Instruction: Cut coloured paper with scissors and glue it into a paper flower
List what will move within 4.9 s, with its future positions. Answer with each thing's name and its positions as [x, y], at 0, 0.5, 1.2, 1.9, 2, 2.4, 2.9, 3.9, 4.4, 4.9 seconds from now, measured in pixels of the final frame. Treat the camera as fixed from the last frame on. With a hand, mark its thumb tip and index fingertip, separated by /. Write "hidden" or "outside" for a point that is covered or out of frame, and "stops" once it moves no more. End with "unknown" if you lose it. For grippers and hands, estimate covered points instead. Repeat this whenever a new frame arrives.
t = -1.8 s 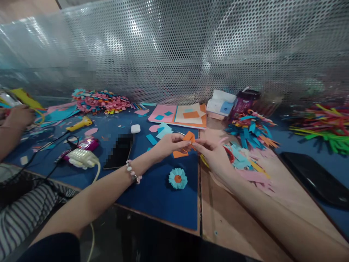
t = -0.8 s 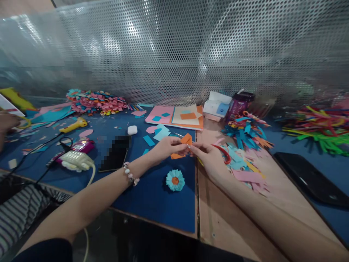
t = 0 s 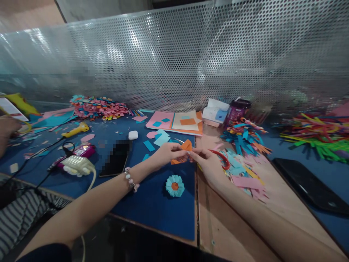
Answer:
small folded orange paper piece: [187, 146] [185, 146] [185, 148] [187, 152] [187, 152] [187, 153] [186, 158] [188, 152] [191, 150] [191, 147]
left hand: [188, 153]/[187, 155] [187, 153]/[186, 156] [186, 154]/[185, 157] [186, 158]/[184, 161] [186, 159]/[184, 162] [185, 160]/[184, 163] [184, 164]/[181, 166] [187, 160]/[185, 162] [186, 153]/[181, 157] [189, 151]/[186, 154]
right hand: [189, 152]/[189, 152] [188, 155]/[186, 158] [186, 159]/[187, 162] [185, 160]/[189, 169] [185, 160]/[188, 168] [185, 159]/[189, 165] [187, 158]/[188, 167] [190, 155]/[193, 161] [191, 155]/[193, 162] [192, 153]/[190, 158]

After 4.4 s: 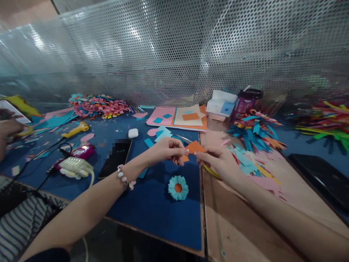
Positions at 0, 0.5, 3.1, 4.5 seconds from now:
small folded orange paper piece: [195, 148] [194, 145] [183, 140] [169, 121]
scissors with red and yellow handles: [209, 153] [209, 153] [221, 137] [200, 151]
left hand: [189, 152]/[184, 156] [193, 150]/[189, 153] [183, 144]/[179, 139] [172, 126]/[166, 123]
right hand: [195, 154]/[197, 161] [196, 151]/[194, 157] [215, 145]/[219, 146] [202, 163]/[199, 161]

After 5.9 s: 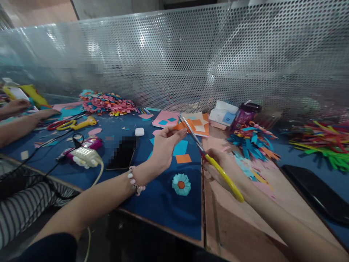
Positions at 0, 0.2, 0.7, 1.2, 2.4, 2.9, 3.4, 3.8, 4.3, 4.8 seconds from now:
left hand: [185, 131]/[181, 128] [185, 130]/[182, 127] [184, 130]/[181, 129] [183, 131]/[181, 129] [182, 125]/[181, 129] [182, 123]/[180, 124] [183, 126]/[181, 129] [184, 129]/[181, 131] stops

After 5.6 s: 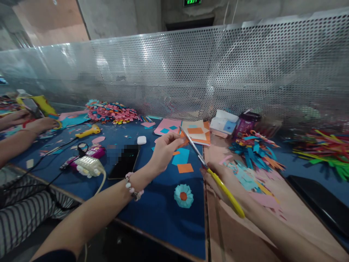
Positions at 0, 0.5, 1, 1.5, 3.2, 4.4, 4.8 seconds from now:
small folded orange paper piece: [183, 137] [183, 137] [182, 137] [182, 138] [182, 138] [179, 146] [183, 151]
scissors with red and yellow handles: [206, 167] [206, 168] [206, 167] [206, 168] [205, 167] hidden [212, 155]
left hand: [183, 139]/[180, 143] [182, 138]/[181, 142] [182, 138]/[180, 141] [182, 137]/[180, 142] [183, 137]/[184, 141] [182, 146]/[181, 145] [184, 152]/[182, 151]

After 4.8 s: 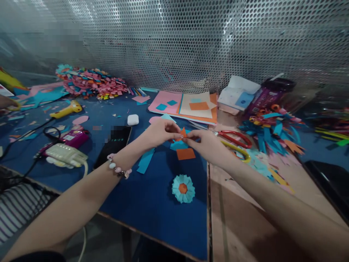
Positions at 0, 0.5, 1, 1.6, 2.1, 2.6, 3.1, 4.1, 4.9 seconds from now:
small folded orange paper piece: [183, 135] [183, 139] [185, 141] [184, 140] [187, 141] [185, 136] [183, 138] [201, 144] [179, 122]
scissors with red and yellow handles: [220, 139] [220, 139] [220, 139] [220, 139] [220, 139] [219, 136] [218, 137] [217, 113] [219, 123]
left hand: [184, 137]/[182, 135] [185, 136]/[183, 141] [188, 138]/[186, 145] [189, 137]/[185, 138] [191, 136]/[188, 139] [189, 136]/[187, 137] [189, 138]/[187, 137] [199, 140]/[197, 140] [182, 116]/[182, 118]
right hand: [183, 138]/[183, 143] [188, 142]/[186, 146] [187, 143]/[188, 148] [192, 141]/[190, 134] [195, 140]/[192, 140] [224, 134]/[231, 138] [223, 146]/[230, 141] [213, 134]/[224, 124] [218, 134]/[215, 131]

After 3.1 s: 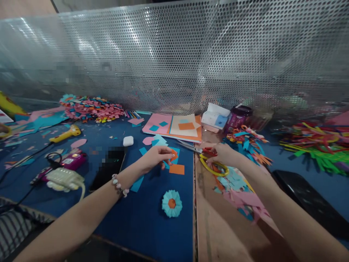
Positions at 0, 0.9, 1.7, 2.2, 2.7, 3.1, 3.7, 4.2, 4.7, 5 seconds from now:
small folded orange paper piece: [171, 156] [182, 162] [165, 144] [166, 142] [166, 144] stops
scissors with red and yellow handles: [203, 154] [196, 136] [200, 142] [197, 166] [196, 169] stops
left hand: [175, 156]/[175, 156] [180, 159]/[180, 159] [168, 141]/[168, 141] [166, 139]/[165, 140] [166, 141]/[166, 143] stops
right hand: [207, 162]/[213, 157] [193, 153]/[201, 144] [198, 152]/[197, 150] [194, 171]/[193, 167] [191, 176]/[192, 181] [190, 175]/[192, 182] [193, 181]/[193, 181] [195, 179]/[195, 183] [194, 178]/[194, 182] [195, 180]/[197, 184]

